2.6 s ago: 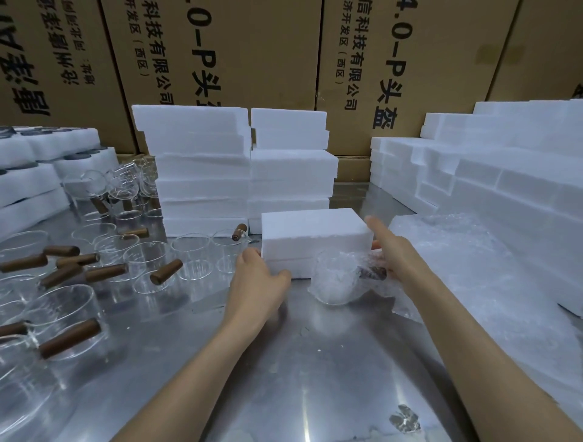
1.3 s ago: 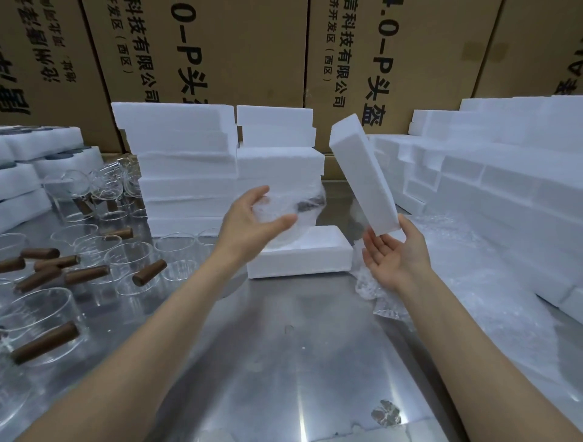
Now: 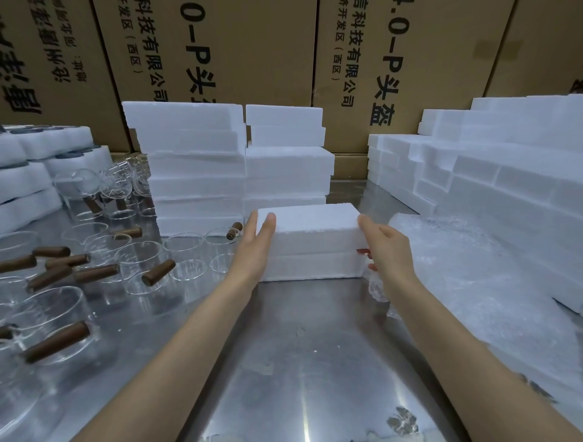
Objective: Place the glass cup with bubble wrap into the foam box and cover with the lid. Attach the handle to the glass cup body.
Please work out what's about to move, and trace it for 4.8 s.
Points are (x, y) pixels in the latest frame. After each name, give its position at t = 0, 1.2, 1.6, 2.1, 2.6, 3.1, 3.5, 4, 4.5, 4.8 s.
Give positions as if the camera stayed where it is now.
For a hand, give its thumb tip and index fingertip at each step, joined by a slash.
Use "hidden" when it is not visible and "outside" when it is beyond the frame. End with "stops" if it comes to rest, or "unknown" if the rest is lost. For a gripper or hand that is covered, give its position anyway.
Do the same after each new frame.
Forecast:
white foam box lid: (310, 226) (397, 142) (397, 187) (386, 195) (385, 192) stops
white foam box base: (310, 264) (407, 179) (399, 214) (387, 216) (387, 213) (381, 210) (386, 211) stops
glass cup with wooden handle: (223, 252) (223, 252) (223, 252) (223, 252) (223, 252) (223, 252) (223, 252) (223, 252) (226, 246) (280, 231)
left hand: (269, 210)/(257, 204) (360, 162)/(358, 167) (378, 190)/(369, 195) (369, 189)/(359, 198) (364, 192)/(348, 195) (374, 213)/(348, 201) (353, 236)/(343, 216) (278, 265)/(290, 246) (246, 246)/(239, 224) (285, 254)/(287, 240)
right hand: (361, 216)/(356, 235) (453, 122)/(450, 128) (434, 181)/(432, 186) (416, 186)/(418, 196) (425, 176)/(430, 180) (395, 199)/(390, 182) (375, 178)/(368, 164) (311, 262)/(296, 254) (312, 264)/(296, 260) (321, 228)/(327, 223)

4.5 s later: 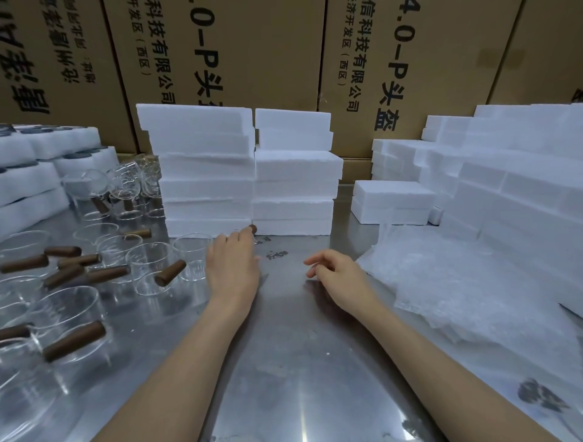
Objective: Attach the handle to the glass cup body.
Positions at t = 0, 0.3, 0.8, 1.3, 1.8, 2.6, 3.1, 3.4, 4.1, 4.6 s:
glass cup with wooden handle: (235, 248) (290, 234) (330, 236) (318, 248) (316, 255) (323, 254) (313, 262) (315, 259) (324, 244) (316, 256)
left hand: (255, 248)/(248, 226) (295, 257)/(297, 243) (327, 259)/(319, 235) (349, 257)/(321, 230) (303, 218)/(316, 232) (336, 272)/(329, 232) (342, 240)/(323, 237) (340, 241)/(322, 231) (349, 260)/(333, 220) (322, 222)/(322, 232)
right hand: (321, 267)/(305, 263) (331, 232)/(336, 227) (361, 218)/(351, 249) (354, 225)/(351, 259) (356, 222)/(340, 256) (365, 224)/(349, 254) (350, 231)/(337, 267) (350, 230)/(341, 263) (336, 256)/(346, 281) (330, 259)/(337, 279)

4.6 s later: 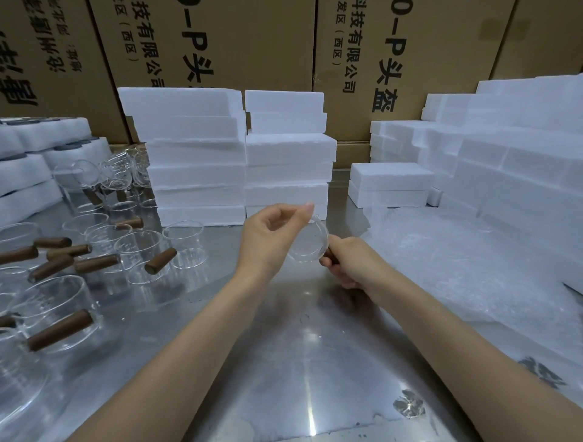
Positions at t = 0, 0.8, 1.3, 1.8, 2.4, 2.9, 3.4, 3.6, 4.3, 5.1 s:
glass cup with wooden handle: (307, 240) (311, 235) (308, 230) (313, 236) (303, 222) (296, 220) (300, 218) (304, 213) (309, 222) (301, 213)
left hand: (312, 204)/(313, 215) (341, 244)/(312, 216) (316, 210)/(311, 231) (320, 226)/(319, 241) (309, 211)/(307, 222) (313, 254)/(285, 185) (305, 235)/(293, 185) (318, 233)/(284, 168) (300, 239)/(297, 184) (309, 232)/(296, 183)
right hand: (323, 242)/(329, 262) (327, 249)/(330, 265) (332, 217)/(325, 247) (316, 259)/(339, 266) (321, 234)/(325, 243) (337, 209)/(327, 212) (302, 225)/(324, 214) (309, 222)/(321, 215) (305, 224)/(317, 213) (321, 209)/(311, 208)

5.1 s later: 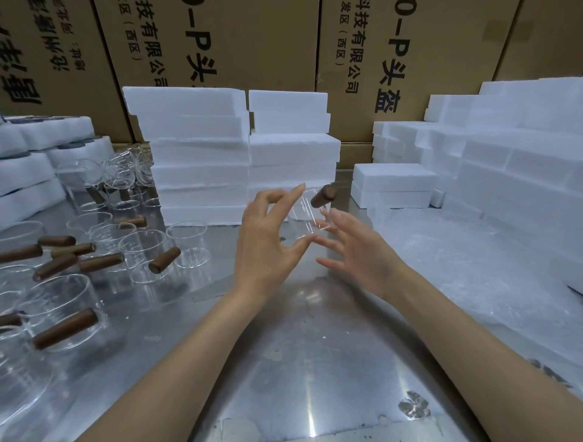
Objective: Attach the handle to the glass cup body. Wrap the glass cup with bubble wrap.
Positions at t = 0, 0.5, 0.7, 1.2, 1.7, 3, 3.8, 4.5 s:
glass cup with wooden handle: (306, 213) (317, 209) (316, 208) (300, 230) (300, 249) stops
bubble wrap sheet: hidden hidden hidden hidden hidden (405, 195) (308, 216) (318, 228)
left hand: (313, 232)/(300, 183) (324, 236)/(292, 174) (339, 240)/(302, 179) (309, 243)/(293, 211) (308, 265)/(292, 223) (297, 217)/(284, 194) (271, 217)/(269, 192) (270, 205)/(282, 196)
right hand: (326, 210)/(315, 208) (329, 216)/(309, 219) (330, 215)/(305, 219) (338, 208)/(338, 207) (334, 234)/(332, 236) (373, 196)/(382, 200) (354, 205)/(347, 200) (367, 200)/(365, 185)

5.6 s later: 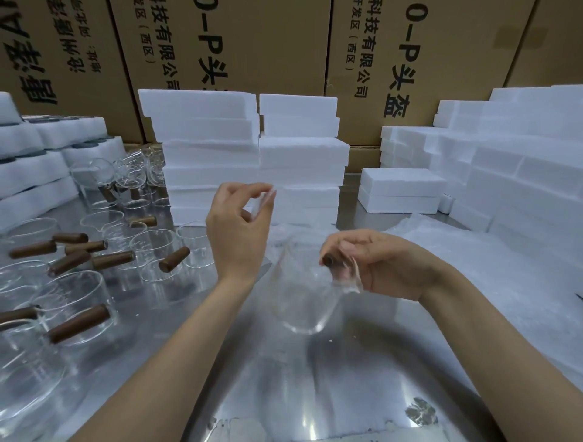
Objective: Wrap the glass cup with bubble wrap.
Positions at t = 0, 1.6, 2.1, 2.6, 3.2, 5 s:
glass cup with wooden handle: (305, 296) (322, 198) (318, 216) (313, 234) (271, 239) (332, 257)
bubble wrap sheet: (301, 264) (359, 243) (357, 250) (355, 258) (302, 201) (344, 234)
left hand: (272, 187)/(271, 183) (305, 223)/(323, 216) (304, 244)/(294, 177) (327, 258)/(311, 213) (286, 215)/(275, 230) (358, 268)/(349, 233)
right hand: (336, 249)/(318, 259) (348, 230)/(338, 225) unknown

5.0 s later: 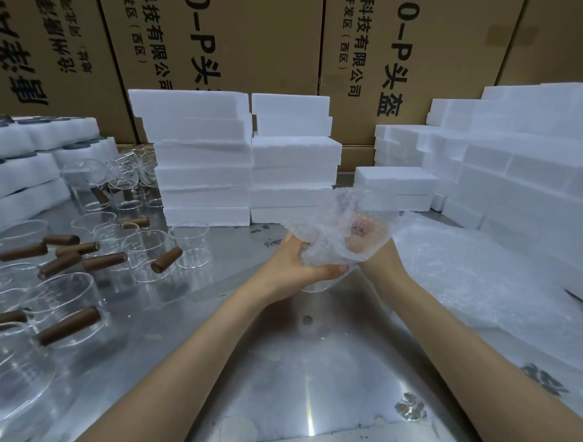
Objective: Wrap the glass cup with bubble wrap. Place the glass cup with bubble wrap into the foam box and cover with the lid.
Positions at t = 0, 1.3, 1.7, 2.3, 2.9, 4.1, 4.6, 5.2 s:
glass cup with wooden handle: (323, 255) (304, 259) (311, 259) (303, 262) (303, 263) (315, 276) stops
bubble wrap sheet: (335, 232) (306, 249) (314, 247) (304, 259) (303, 259) (316, 274) stops
left hand: (349, 267)/(340, 232) (291, 236)/(295, 241) (318, 259)/(295, 270) (301, 247)/(304, 253) (285, 232)/(290, 253) (257, 213)/(274, 223) (256, 172)/(242, 163) (256, 176)/(247, 168)
right hand: (340, 226)/(343, 228) (320, 241)/(316, 263) (313, 238)/(313, 218) (307, 249)/(315, 269) (304, 243)/(316, 273) (354, 199)/(332, 220) (346, 168)/(341, 175) (345, 171)/(335, 175)

